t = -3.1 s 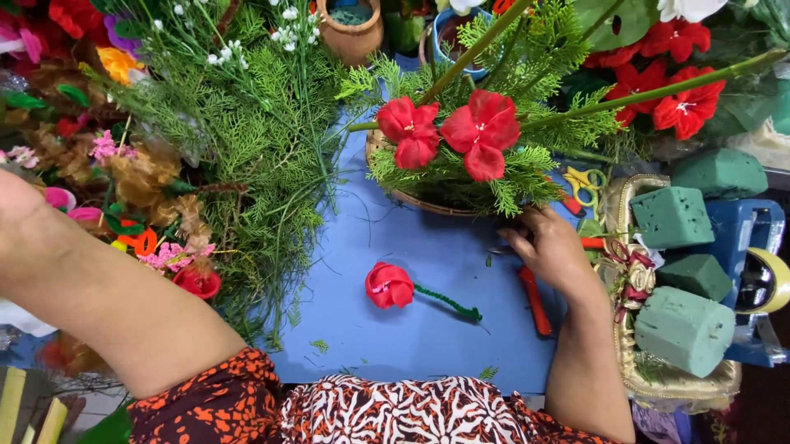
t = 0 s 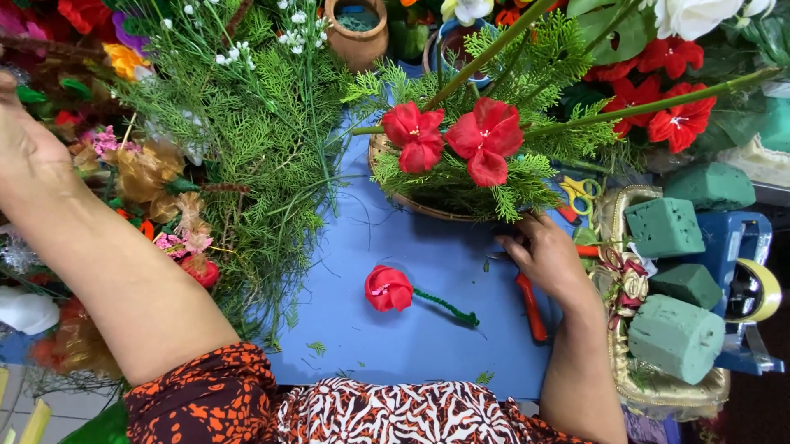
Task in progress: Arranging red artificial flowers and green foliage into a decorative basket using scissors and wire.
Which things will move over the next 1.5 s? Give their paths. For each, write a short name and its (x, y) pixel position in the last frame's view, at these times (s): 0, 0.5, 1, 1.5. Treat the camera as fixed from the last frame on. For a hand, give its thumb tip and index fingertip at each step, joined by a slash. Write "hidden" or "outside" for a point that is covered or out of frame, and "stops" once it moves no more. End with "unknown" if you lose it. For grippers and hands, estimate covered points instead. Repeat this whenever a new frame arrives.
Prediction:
red artificial flowers with brown stems: hidden (72, 54) (64, 64) (54, 65)

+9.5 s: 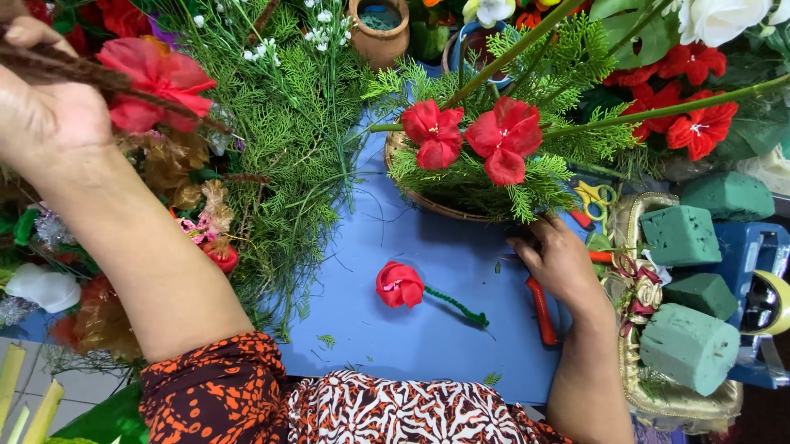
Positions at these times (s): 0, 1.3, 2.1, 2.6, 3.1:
red artificial flowers with brown stems: (80, 72) (99, 63) (100, 64) (86, 65) (84, 64)

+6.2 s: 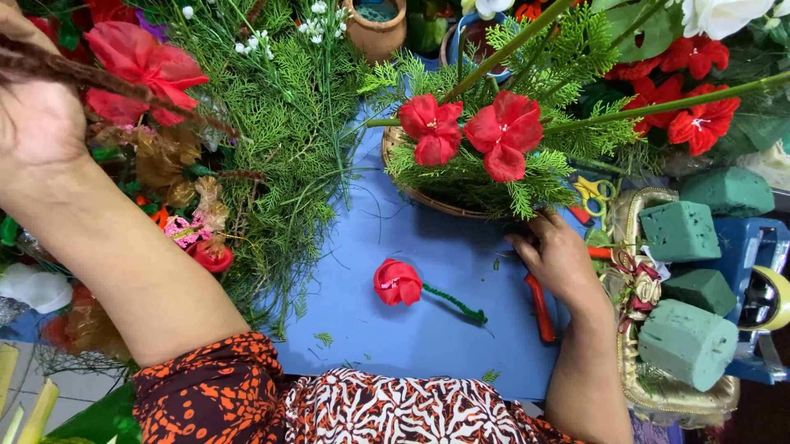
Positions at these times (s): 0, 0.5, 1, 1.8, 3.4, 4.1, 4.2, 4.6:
red artificial flowers with brown stems: hidden (185, 64) (320, 46) (275, 71) (93, 115) (180, 79) (203, 70) (241, 73)

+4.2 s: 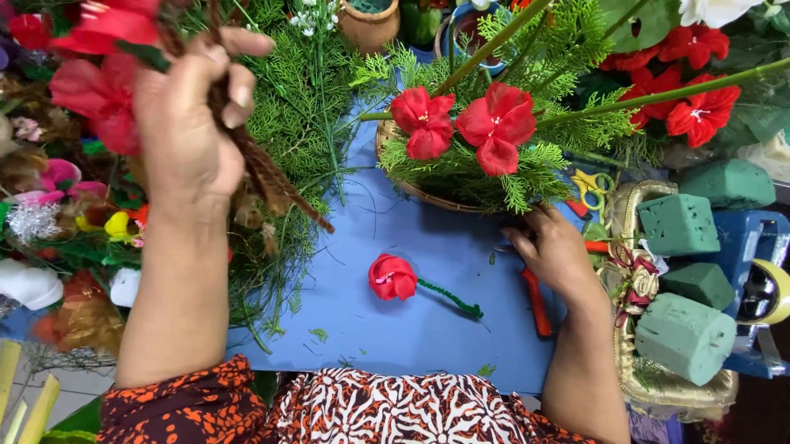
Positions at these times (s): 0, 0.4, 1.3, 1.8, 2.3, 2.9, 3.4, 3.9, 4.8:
red artificial flowers with brown stems: (185, 62) (227, 65) (232, 64) (378, 207) (438, 183) (362, 119) (310, 89) (265, 71) (408, 90)
single red flower with brown stem: hidden hidden hidden (646, 160) (676, 172) (682, 182) (664, 209) (590, 140) hidden
left hand: (223, 56)/(222, 52) (273, 83)/(278, 39) (276, 99)/(292, 68) (376, 232)/(411, 206) (415, 203)/(409, 209) (401, 138)/(426, 131) (353, 97)/(361, 82) (290, 47)/(290, 44) (418, 114)/(454, 96)
right hand: (507, 232)/(524, 231) (506, 232)/(525, 233) (515, 259)/(510, 244) (485, 239)/(481, 174) (521, 187)/(518, 181) (562, 173)/(560, 170) (657, 207)/(660, 196) (529, 208)/(517, 209) (466, 197)/(459, 189)

